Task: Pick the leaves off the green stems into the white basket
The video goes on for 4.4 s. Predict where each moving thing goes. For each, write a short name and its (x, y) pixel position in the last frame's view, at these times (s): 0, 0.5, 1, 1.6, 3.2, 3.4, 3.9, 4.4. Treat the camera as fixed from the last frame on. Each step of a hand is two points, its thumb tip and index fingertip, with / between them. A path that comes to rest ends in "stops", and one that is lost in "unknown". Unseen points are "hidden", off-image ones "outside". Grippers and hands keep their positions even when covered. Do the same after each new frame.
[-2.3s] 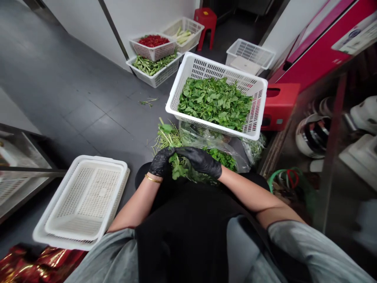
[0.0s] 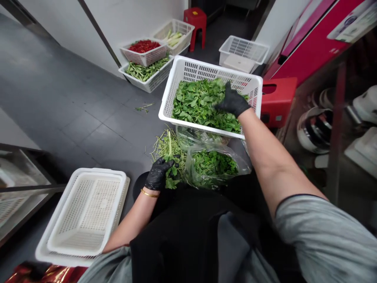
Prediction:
bunch of leafy green stems: (171, 164) (173, 168) (170, 157) (172, 161) (171, 164) (174, 160) (159, 154) (174, 159)
left hand: (176, 162)/(177, 158) (176, 157)/(177, 155) (177, 163)/(174, 157) (177, 162)/(172, 162) (174, 160)/(175, 160) (180, 162)/(179, 158) (166, 151)/(166, 151) unknown
right hand: (215, 88)/(218, 85) (173, 154)/(178, 157) (191, 138)/(189, 140) (199, 137)/(198, 146) (203, 141)/(202, 141) (177, 166)/(176, 164) (212, 105)/(209, 104) (175, 149)/(172, 152)

